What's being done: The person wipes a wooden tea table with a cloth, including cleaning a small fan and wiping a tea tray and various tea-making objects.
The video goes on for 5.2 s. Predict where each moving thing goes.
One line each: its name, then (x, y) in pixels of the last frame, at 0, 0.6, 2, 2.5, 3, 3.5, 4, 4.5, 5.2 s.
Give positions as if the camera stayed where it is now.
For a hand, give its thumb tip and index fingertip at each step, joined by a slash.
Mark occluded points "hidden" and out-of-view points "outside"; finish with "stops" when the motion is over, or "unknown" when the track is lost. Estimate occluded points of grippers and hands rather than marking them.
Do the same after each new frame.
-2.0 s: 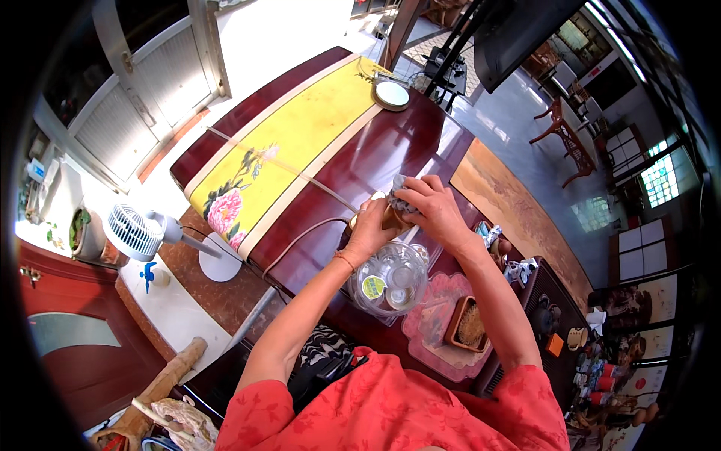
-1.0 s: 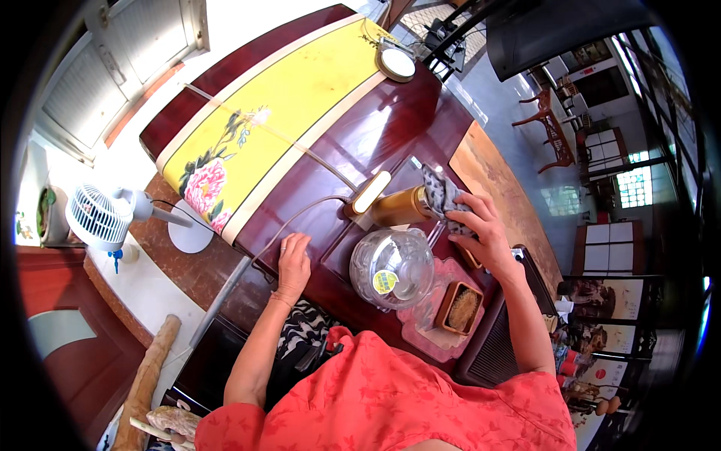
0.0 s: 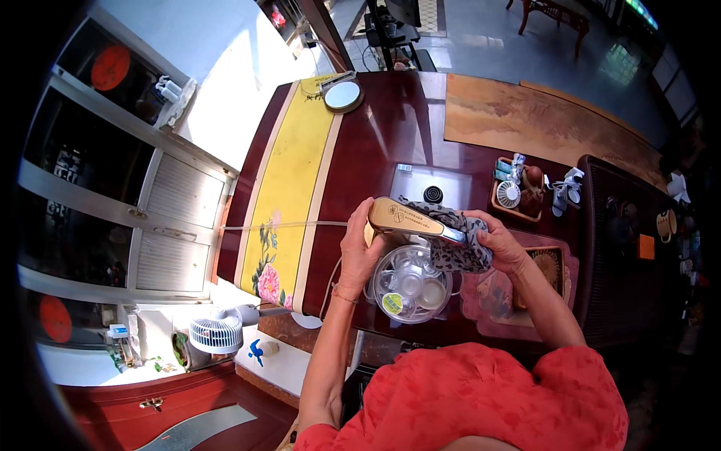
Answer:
grey patterned cloth: (460, 242) (401, 204) (427, 231) (432, 195) (389, 208) (400, 228) (392, 202) (399, 197) (558, 203)
left hand: (384, 237)/(374, 202) (385, 236)/(367, 204) (390, 233)/(372, 200) (395, 230)/(381, 199) (358, 264)/(354, 247) (373, 265)/(369, 250) (366, 275)/(362, 261) (359, 265)/(356, 251) (407, 277)/(407, 256)
right hand: (478, 231)/(457, 213) (417, 212)/(408, 199) (413, 226)/(410, 221) (427, 201)/(419, 202) (401, 203)/(393, 208) (404, 230)/(401, 238) (411, 240)/(413, 241) (414, 248)/(418, 246) (555, 206)/(562, 182)

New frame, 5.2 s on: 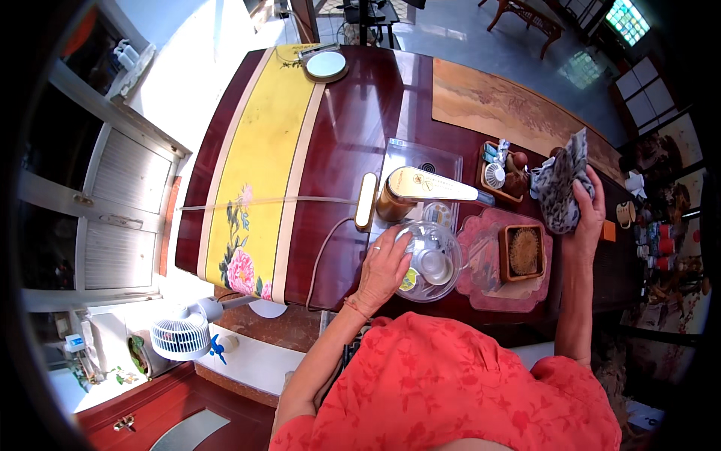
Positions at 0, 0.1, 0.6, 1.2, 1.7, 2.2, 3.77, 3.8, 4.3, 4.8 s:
grey patterned cloth: (562, 184) (509, 230) (423, 215) (451, 217) (469, 218) (463, 221) (522, 304) (525, 303) (548, 284) (557, 245)
left hand: (407, 256)/(407, 234) (406, 256)/(407, 233) (399, 257)/(400, 235) (398, 256)/(399, 235) (393, 258)/(391, 238) (388, 258)/(385, 237) (474, 321)/(491, 307) (477, 321)/(493, 304) (461, 314)/(475, 300) (466, 301)/(472, 280)
right hand: (562, 186)/(565, 167) (514, 219)/(515, 203) (418, 224)/(410, 213) (408, 216)/(400, 204) (454, 245)/(455, 228) (447, 243)/(446, 226) (514, 323)/(520, 309) (518, 321)/(525, 308) (545, 295)/(551, 282) (556, 249)/(561, 237)

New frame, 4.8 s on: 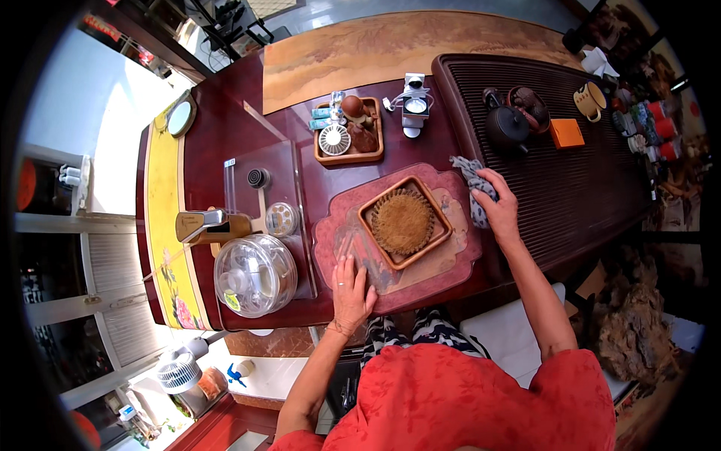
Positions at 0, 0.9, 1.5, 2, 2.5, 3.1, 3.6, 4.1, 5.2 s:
grey patterned cloth: (475, 186) (425, 144) (417, 140) (420, 149) (414, 148) (401, 131) (338, 148) (402, 114) (332, 196)
wooden tray holding a mini fan and brown figurine: (347, 132) (347, 132) (347, 132) (347, 132) (348, 134) (335, 101) stops
small white stand gadget with cable: (413, 106) (414, 107) (411, 99) (415, 82) stops
left hand: (374, 288)/(369, 264) (374, 289)/(370, 263) (378, 289)/(373, 263) (369, 281)/(364, 261) (348, 157)/(350, 163) (329, 119)/(335, 124) (361, 248)/(355, 230) unknown
right hand: (475, 193)/(479, 172) (428, 169)/(419, 152) (413, 155)/(405, 138) (425, 174)/(413, 158) (419, 175)/(405, 160) (398, 150)/(386, 137) (345, 176)/(328, 168) (392, 130)/(388, 114) (341, 207)/(324, 209)

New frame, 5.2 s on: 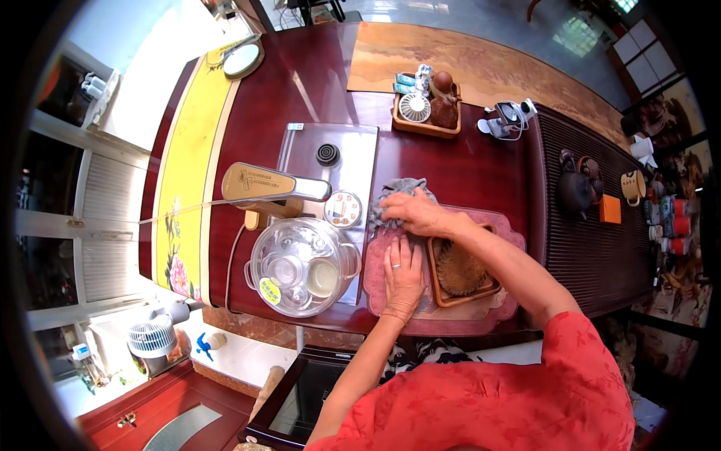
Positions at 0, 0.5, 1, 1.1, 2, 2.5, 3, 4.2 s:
grey patterned cloth: (399, 200) (414, 147) (407, 218) (403, 233) (483, 320) (591, 305) (603, 287) (597, 277)
left hand: (419, 266)/(418, 244) (425, 264)/(425, 242) (416, 303)/(419, 281) (402, 319)/(408, 300) (378, 311)/(392, 294) (380, 307)/(392, 289) (374, 305)/(387, 287) (464, 316)/(477, 299)
right hand: (404, 213)/(386, 209) (401, 163)/(393, 149) (383, 233)/(379, 223) (376, 248)/(375, 236) (478, 341)/(477, 330) (575, 307)/(583, 299) (584, 291)/(591, 284) (585, 292)/(589, 283)

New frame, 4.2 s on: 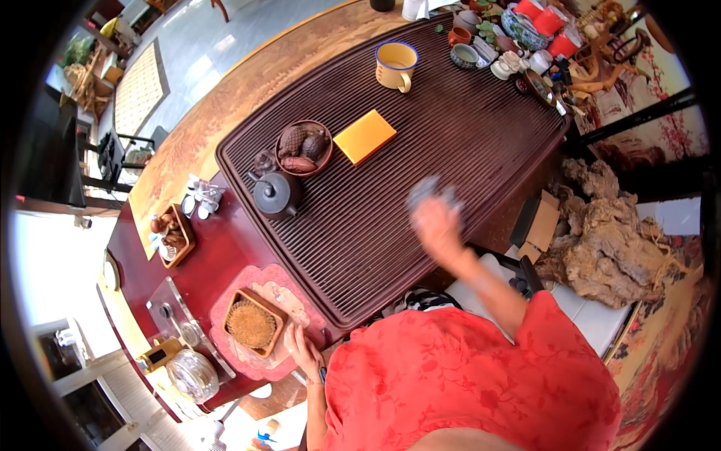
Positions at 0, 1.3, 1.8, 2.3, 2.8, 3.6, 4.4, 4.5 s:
grey patterned cloth: (433, 197) (361, 263) (344, 284) (278, 225) (250, 183) (319, 291) (321, 279) (335, 299)
left hand: (306, 341)/(300, 327) (319, 326)/(309, 310) (324, 326)/(313, 309) (327, 325)/(314, 308) (332, 323)/(318, 309) (331, 323)/(316, 309) (322, 321)/(310, 305) (320, 322)/(308, 305)
right hand: (427, 225)/(424, 214) (386, 281)/(370, 277) (357, 305)/(343, 301) (286, 251)/(279, 246) (257, 197)/(253, 192) (335, 308)/(322, 306) (329, 305)/(326, 302) (339, 317)/(336, 315)

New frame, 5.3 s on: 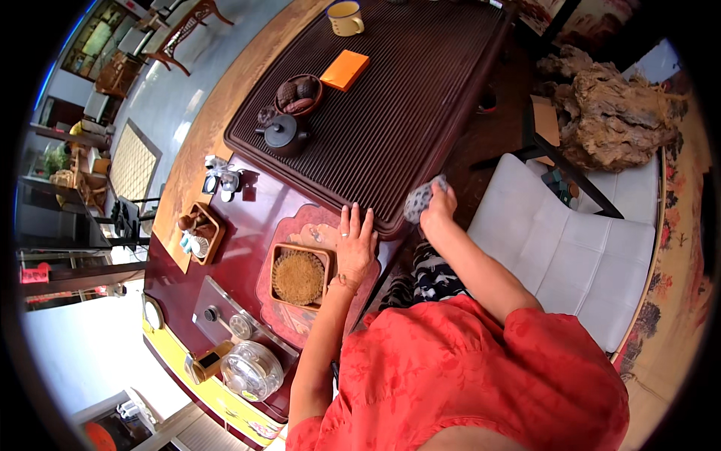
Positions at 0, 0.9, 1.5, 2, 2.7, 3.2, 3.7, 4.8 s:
grey patterned cloth: (422, 198) (499, 74) (502, 58) (485, 90) (516, 40) (491, 32) (363, 186) (446, 39)
left hand: (374, 233)/(369, 209) (378, 245)/(362, 220) (368, 240)/(341, 221) (372, 234)/(348, 218) (361, 253)/(333, 240) (360, 237)/(339, 230) (364, 226)/(345, 220) (364, 233)/(346, 230)
right hand: (434, 180)/(433, 180) (498, 61)/(505, 59) (496, 57)/(502, 48) (477, 99)/(482, 85) (509, 33)/(515, 30) (490, 41)/(485, 30) (383, 202)/(364, 211) (455, 55)/(446, 44)

